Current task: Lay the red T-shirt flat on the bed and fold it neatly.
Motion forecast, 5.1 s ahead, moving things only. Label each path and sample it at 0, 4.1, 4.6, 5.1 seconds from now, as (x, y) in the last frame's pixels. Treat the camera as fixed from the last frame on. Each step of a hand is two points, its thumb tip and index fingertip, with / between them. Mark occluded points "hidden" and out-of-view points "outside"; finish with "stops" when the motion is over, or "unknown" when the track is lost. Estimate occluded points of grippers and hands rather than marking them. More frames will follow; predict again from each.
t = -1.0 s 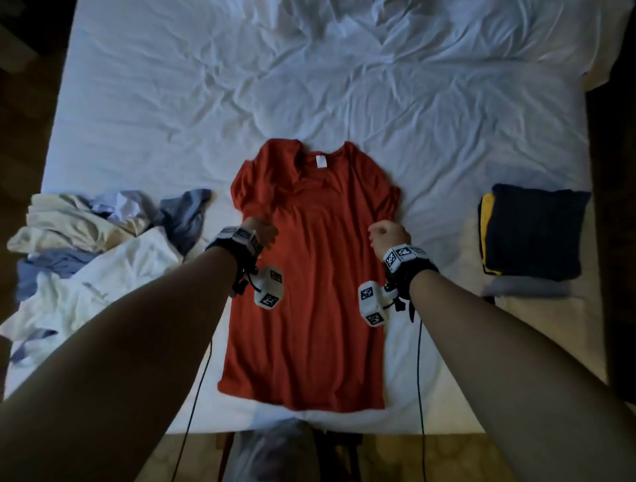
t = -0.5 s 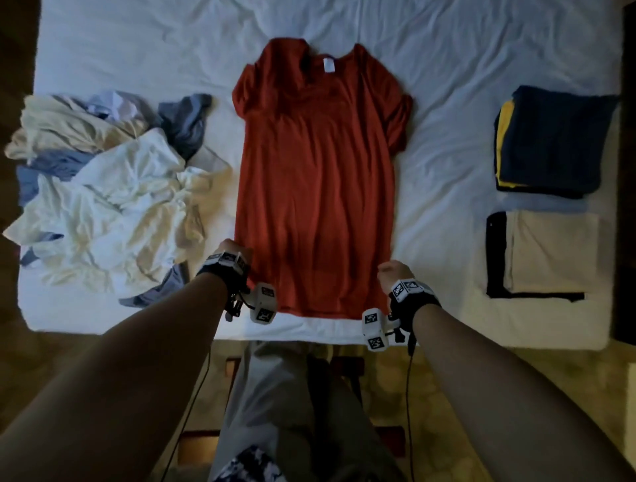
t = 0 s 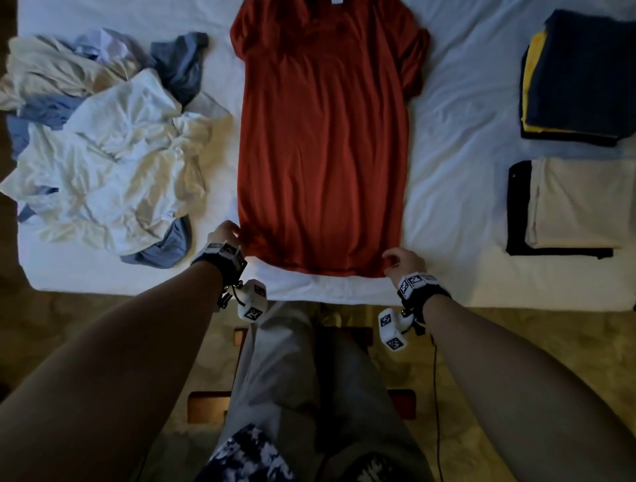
red T-shirt: (324, 134) hidden hidden (338, 156)

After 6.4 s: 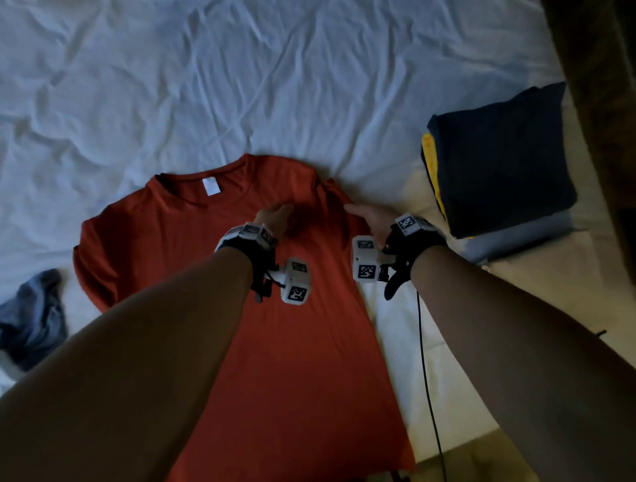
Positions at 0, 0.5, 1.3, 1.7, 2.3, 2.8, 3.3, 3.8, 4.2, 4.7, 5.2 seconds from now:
red T-shirt: (266, 318) (266, 317) (268, 320) (271, 318) (266, 340) (266, 340) (247, 332) (258, 327) stops
left hand: (292, 205)/(296, 212) (293, 209)/(290, 215) (308, 207)/(302, 204) (308, 208)/(302, 205) (231, 233)/(238, 237) (79, 285)/(73, 289) (66, 280)/(66, 285) (72, 308)/(85, 306) (35, 291)/(54, 292) outside/(18, 309) (26, 285)/(47, 279)
right hand: (340, 205)/(338, 212) (362, 200)/(351, 208) (376, 228)/(398, 188) (373, 233)/(403, 182) (336, 230)/(332, 223) (178, 261)/(174, 253) (172, 262)/(163, 263) (173, 261)/(166, 263) (157, 258)/(164, 262) (140, 263)/(142, 268) (143, 261)/(145, 267)

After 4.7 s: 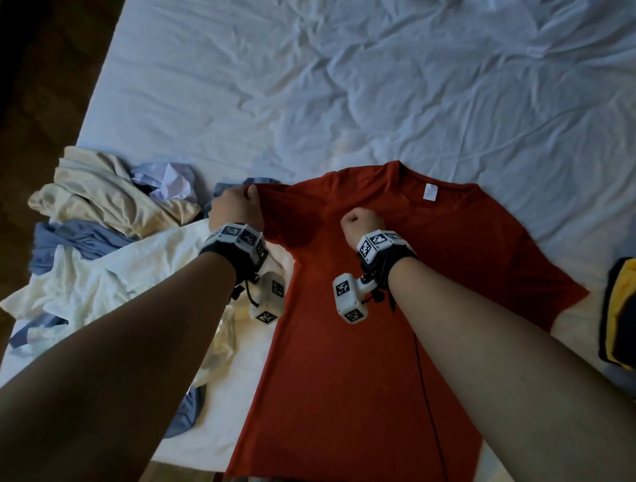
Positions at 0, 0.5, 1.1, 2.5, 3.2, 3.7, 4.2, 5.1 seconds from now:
red T-shirt: (378, 320) (377, 320) (377, 322) (376, 323) (379, 323) (374, 330) (374, 330) (396, 330)
left hand: (247, 183)/(244, 196) (276, 185)/(282, 188) (288, 194)/(270, 184) (262, 189)/(262, 182) (316, 221)/(301, 216) (392, 216)/(394, 217) (506, 266)/(506, 270) (554, 271)/(534, 272)
right hand: (348, 218)/(341, 222) (349, 218)/(342, 222) (345, 219)/(338, 224) (325, 222)/(317, 220) (356, 234)/(378, 201) (449, 254)/(447, 241) (562, 322)/(548, 320) (581, 287)/(558, 263)

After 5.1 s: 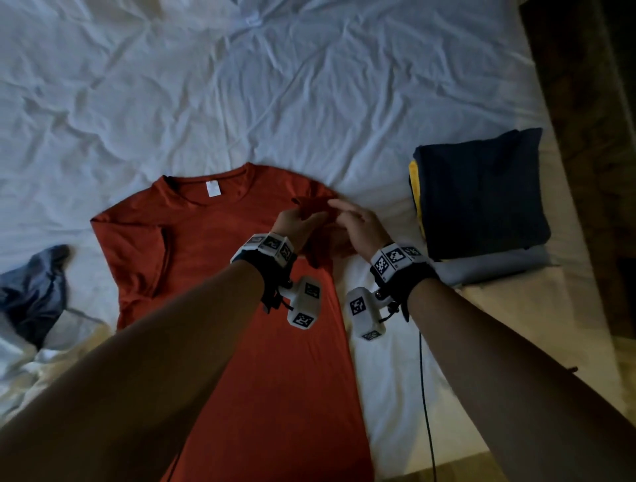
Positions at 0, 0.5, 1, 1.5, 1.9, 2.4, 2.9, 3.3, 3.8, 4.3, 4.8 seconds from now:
red T-shirt: (260, 323) (246, 322) (245, 311) (218, 325) (218, 331) (208, 319) (210, 332) (196, 375) (196, 365) stops
left hand: (325, 210)/(320, 217) (276, 208)/(275, 191) (316, 199)/(310, 196) (219, 211)/(222, 202) (208, 219)/(200, 216) (253, 333)/(256, 339) (284, 420)/(290, 423) (297, 468)/(299, 472) outside/(263, 477) (225, 477)/(226, 462) (132, 355)/(137, 352)
right hand: (341, 215)/(325, 202) (337, 248)/(332, 252) (309, 259)/(314, 252) (241, 275)/(249, 270) (258, 289)/(254, 291) (300, 396)/(305, 392) (327, 447)/(332, 438) outside/(298, 473) outside (294, 474)/(284, 471) (222, 369)/(212, 370)

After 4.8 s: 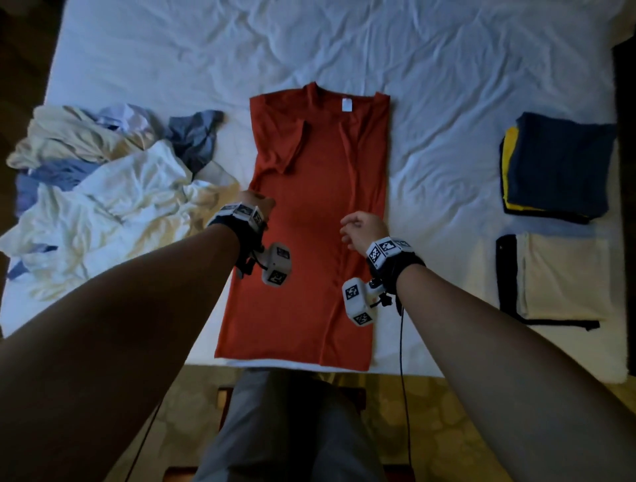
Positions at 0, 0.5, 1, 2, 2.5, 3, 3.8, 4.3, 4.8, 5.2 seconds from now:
red T-shirt: (310, 227) (310, 216) (309, 219) (328, 217) (327, 212) (322, 228) (329, 231) (336, 225) stops
left hand: (273, 201)/(268, 206) (270, 128)/(256, 140) (263, 124)/(266, 115) (283, 144)/(288, 146) (270, 239)/(270, 246) (266, 342)/(249, 328) (264, 338)/(263, 338) (275, 347)/(272, 345) (287, 293)/(288, 293) (305, 196)/(310, 198)
right hand: (347, 226)/(340, 224) (317, 158)/(312, 153) (284, 135)/(284, 126) (334, 130)/(331, 144) (308, 232)/(305, 233) (294, 291)/(295, 285) (283, 343)/(290, 322) (313, 359)/(317, 354) (332, 308)/(332, 309) (361, 211)/(357, 210)

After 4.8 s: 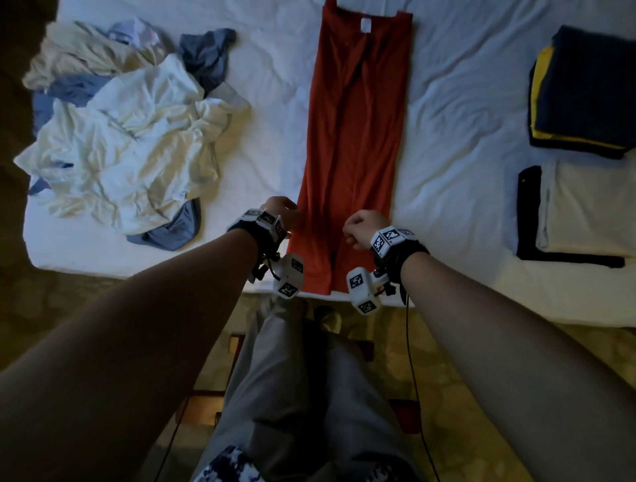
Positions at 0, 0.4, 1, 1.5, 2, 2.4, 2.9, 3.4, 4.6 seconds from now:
left hand: (298, 213)/(299, 214) (318, 109)/(324, 111) (346, 31)/(344, 34) (378, 31)/(366, 35) (367, 17)/(360, 20) (350, 25)/(346, 24) (315, 149)/(305, 157) (303, 210)/(297, 219) (313, 268)/(312, 243)
right hand: (344, 229)/(343, 228) (376, 126)/(372, 124) (391, 52)/(382, 48) (368, 26)/(364, 33) (374, 18)/(376, 28) (392, 38)/(385, 34) (394, 158)/(393, 156) (373, 241)/(376, 245) (369, 281)/(364, 256)

